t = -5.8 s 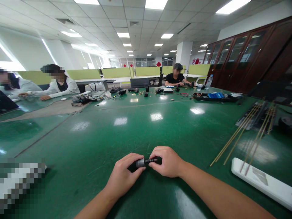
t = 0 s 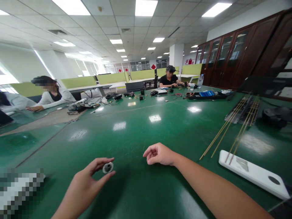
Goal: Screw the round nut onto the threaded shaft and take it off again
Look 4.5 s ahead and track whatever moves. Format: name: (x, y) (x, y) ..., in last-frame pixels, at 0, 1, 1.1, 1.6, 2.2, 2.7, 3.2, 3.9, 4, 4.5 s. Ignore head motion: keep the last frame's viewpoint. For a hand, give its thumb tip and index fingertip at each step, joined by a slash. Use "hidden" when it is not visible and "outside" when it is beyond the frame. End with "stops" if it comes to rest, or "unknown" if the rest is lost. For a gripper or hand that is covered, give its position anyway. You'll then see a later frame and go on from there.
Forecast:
right hand: (148, 166)/(144, 158) (144, 166)/(142, 161) (144, 166)/(142, 162) (144, 166)/(143, 162) (145, 165)/(143, 161) (144, 165)/(144, 161) (145, 164)/(144, 161) (146, 161)/(146, 158) stops

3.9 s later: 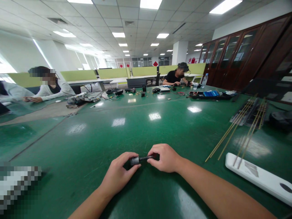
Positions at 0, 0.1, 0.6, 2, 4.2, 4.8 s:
right hand: (149, 161)/(149, 158) (150, 161)/(149, 157) (151, 160)/(150, 156) (153, 154)/(153, 153) (155, 190)/(141, 176) (155, 190)/(141, 176)

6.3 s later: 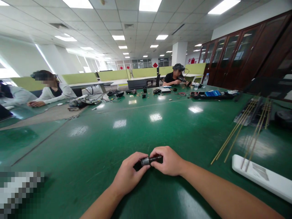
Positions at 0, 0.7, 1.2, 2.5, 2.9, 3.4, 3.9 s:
black threaded shaft with round silver nut: (146, 161) (147, 162) (147, 161) (144, 158) stops
left hand: (148, 165)/(149, 159) (147, 166)/(150, 158) (147, 166)/(149, 157) (144, 163)/(145, 154) (143, 162)/(145, 154) stops
right hand: (154, 164)/(151, 160) (154, 164)/(153, 161) (154, 163)/(152, 161) (154, 159)/(153, 158) (154, 158)/(153, 157) (155, 157)/(154, 155) (156, 156)/(155, 155)

